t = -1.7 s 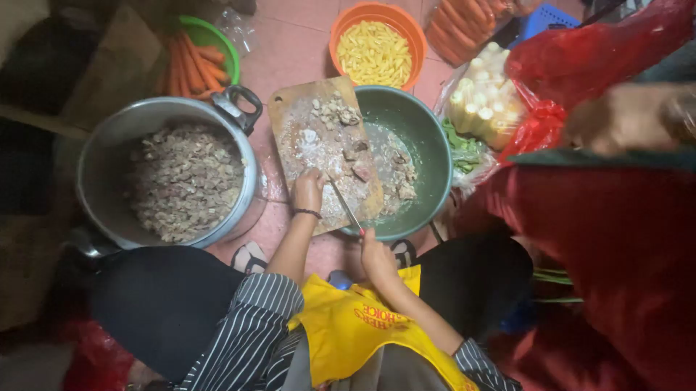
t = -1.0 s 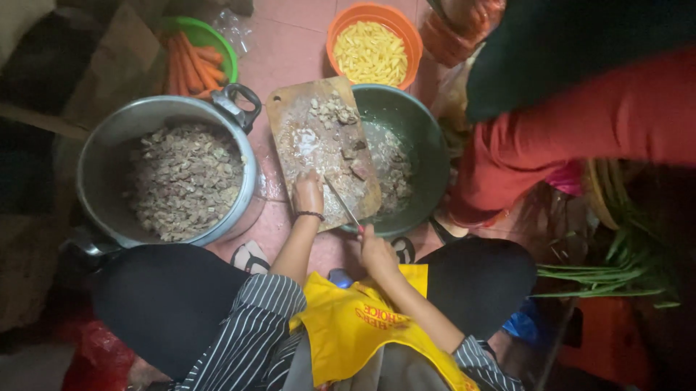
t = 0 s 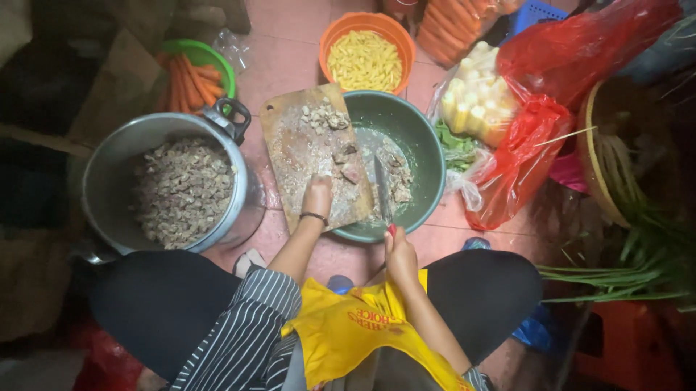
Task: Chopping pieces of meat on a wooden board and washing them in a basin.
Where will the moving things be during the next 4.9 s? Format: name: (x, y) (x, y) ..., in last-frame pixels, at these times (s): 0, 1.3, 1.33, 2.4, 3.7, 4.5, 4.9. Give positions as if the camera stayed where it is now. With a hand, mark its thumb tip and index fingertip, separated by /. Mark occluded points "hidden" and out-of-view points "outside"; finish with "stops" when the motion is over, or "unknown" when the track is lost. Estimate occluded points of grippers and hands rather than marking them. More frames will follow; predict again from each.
knife with red handle: (385, 199) (358, 202) (356, 204) (329, 206) (333, 192) (333, 198) (335, 204)
grey-brown piece of meat: (323, 180) (321, 194) stops
left hand: (325, 188)/(328, 184) (326, 195)/(312, 180) (324, 198)/(313, 184) (316, 197)/(312, 191) (325, 192)/(321, 181) (322, 192)/(318, 184) (320, 194)/(315, 185)
right hand: (388, 233)/(393, 233) (376, 236)/(376, 229) (373, 236)/(374, 231) (343, 234)/(349, 232) (345, 215)/(354, 216) (345, 223)/(352, 222) (351, 233)/(361, 231)

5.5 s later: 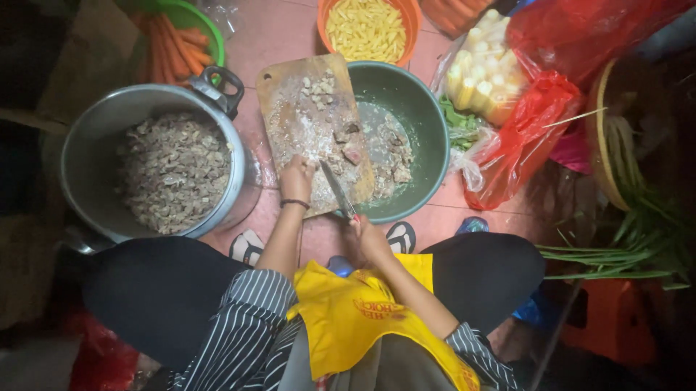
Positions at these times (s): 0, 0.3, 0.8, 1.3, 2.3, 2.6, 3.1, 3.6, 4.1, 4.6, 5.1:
knife with red handle: (340, 194) (352, 186) (344, 185) (329, 168) (374, 185) (364, 187) (354, 184) (343, 175) (350, 187) (358, 208) (371, 196)
grey-brown piece of meat: (310, 164) (311, 161) (317, 160) (316, 158) (272, 133) hidden hidden hidden hidden hidden hidden
pinkish chunk of meat: (351, 154) (351, 154) (351, 154) (351, 154) (350, 158) (333, 166) (328, 159) (321, 154) (324, 156) (328, 158) (343, 170)
left hand: (312, 164)/(306, 163) (291, 160)/(290, 151) (313, 158)/(315, 151) (316, 159)/(317, 157) (271, 130)/(276, 138) (211, 137)/(160, 124) (327, 164)/(323, 153) (324, 159)/(323, 154) (331, 166)/(329, 156) (331, 164)/(328, 156) (341, 177)/(346, 172)
right hand: (355, 221)/(361, 221) (365, 215)/(372, 214) (355, 214)/(366, 214) (339, 196)/(347, 195) (388, 211)/(395, 213) (377, 218)/(388, 214) (381, 222)/(380, 215) (366, 204)/(366, 194) (365, 216)/(371, 213) (372, 241)/(379, 240) (381, 233)/(389, 224)

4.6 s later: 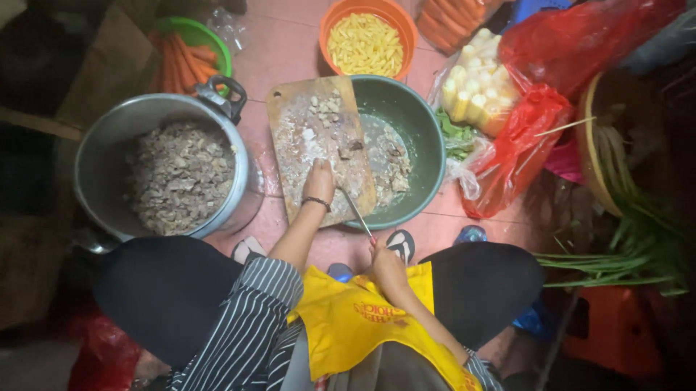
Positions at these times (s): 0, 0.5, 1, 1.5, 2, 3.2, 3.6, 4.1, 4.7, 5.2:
knife with red handle: (357, 215) (369, 203) (354, 206) (352, 203) (350, 195) (345, 204) (329, 185) (369, 186) (387, 170) (373, 176)
pinkish chunk of meat: (326, 168) (341, 179) (331, 174) (332, 176) (331, 175) (325, 180) (324, 179) (340, 175) hidden hidden
left hand: (330, 173)/(327, 166) (340, 185)/(344, 181) (336, 184)/(337, 166) (337, 182)/(331, 172) (332, 183)/(332, 177) (322, 183)/(320, 176) (321, 182)/(322, 179) (352, 184)/(339, 165) (264, 147)/(272, 154) (284, 153)/(285, 149)
right hand: (371, 247)/(378, 247) (379, 238)/(388, 230) (370, 238)/(375, 238) (364, 234)/(372, 227) (362, 229)/(368, 226) (361, 234)/(371, 231) (342, 214)/(350, 210) (380, 220)/(384, 220) (396, 198)/(402, 200) (386, 204)/(394, 203)

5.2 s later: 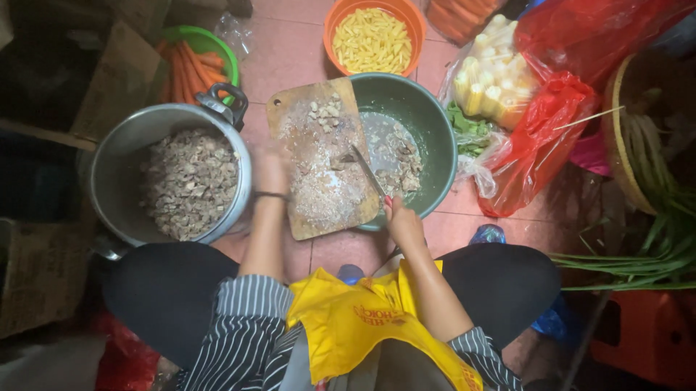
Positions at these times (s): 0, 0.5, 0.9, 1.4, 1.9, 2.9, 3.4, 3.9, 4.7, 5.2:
knife with red handle: (372, 178) (355, 203) (351, 193) (352, 193) (339, 177) (337, 179) (337, 178) (347, 183) (359, 198) (347, 194)
dark brown chunk of meat: (343, 161) (321, 178) (319, 177) (330, 177) (328, 174) (328, 174) (329, 174) (329, 180) stops
left hand: (282, 156)/(283, 152) (245, 149)/(245, 147) (316, 178)/(314, 169) (331, 178)/(328, 169) (330, 176)/(327, 169) (329, 174)/(327, 169) (329, 177)/(327, 167) (327, 180)/(326, 174) (339, 194)/(333, 183) (335, 185)/(335, 176)
right hand: (386, 207)/(394, 205) (382, 235)/(393, 232) (368, 220)/(374, 220) (367, 229)/(374, 229) (351, 210)/(357, 208) (351, 207)/(355, 210) (349, 211)/(357, 210) (360, 214)/(371, 211) (375, 236)/(378, 218) (374, 237)/(361, 207)

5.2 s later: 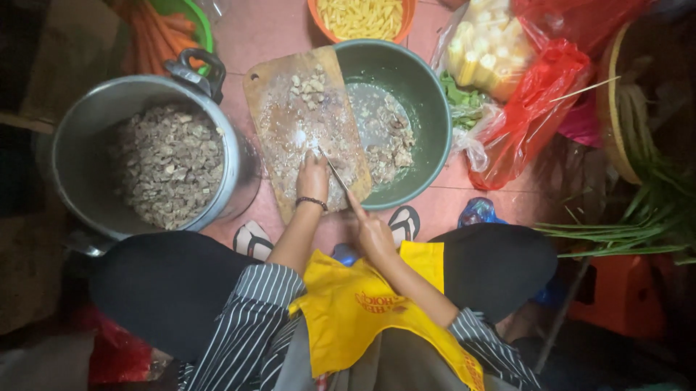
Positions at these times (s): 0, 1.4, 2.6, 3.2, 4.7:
knife with red handle: (338, 179) (330, 189) (323, 175) (335, 187) (332, 193)
left hand: (324, 170)/(324, 161) (305, 169)/(304, 164) (316, 171)/(311, 164) (306, 165)/(303, 155) (299, 164)/(306, 156)
right hand: (367, 223)/(353, 193) (359, 234)/(343, 202) (350, 209)/(337, 182) (359, 225)/(352, 200) (361, 237)/(352, 211)

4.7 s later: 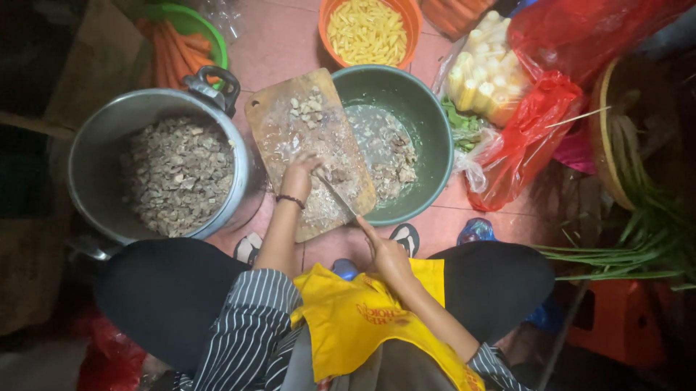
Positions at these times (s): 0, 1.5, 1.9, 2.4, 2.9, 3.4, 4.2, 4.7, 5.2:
knife with red handle: (339, 198) (462, 148) (454, 138) (448, 147) (444, 153) (436, 158) (479, 115) (481, 107) (468, 106)
left hand: (308, 169)/(316, 161) (333, 168)/(332, 156) (230, 134)/(204, 123) (329, 192)/(334, 187) (302, 118)/(307, 126) (300, 114)/(299, 115) (396, 166)/(376, 152) (380, 143)/(362, 139) (335, 134)/(319, 145)
right hand: (366, 243)/(359, 217) (465, 192)/(475, 165) (462, 186)/(469, 158) (458, 193)/(463, 167) (455, 197)/(461, 172) (449, 199)/(453, 172) (494, 156)/(498, 130) (492, 139)/(497, 111) (485, 145)/(488, 116)

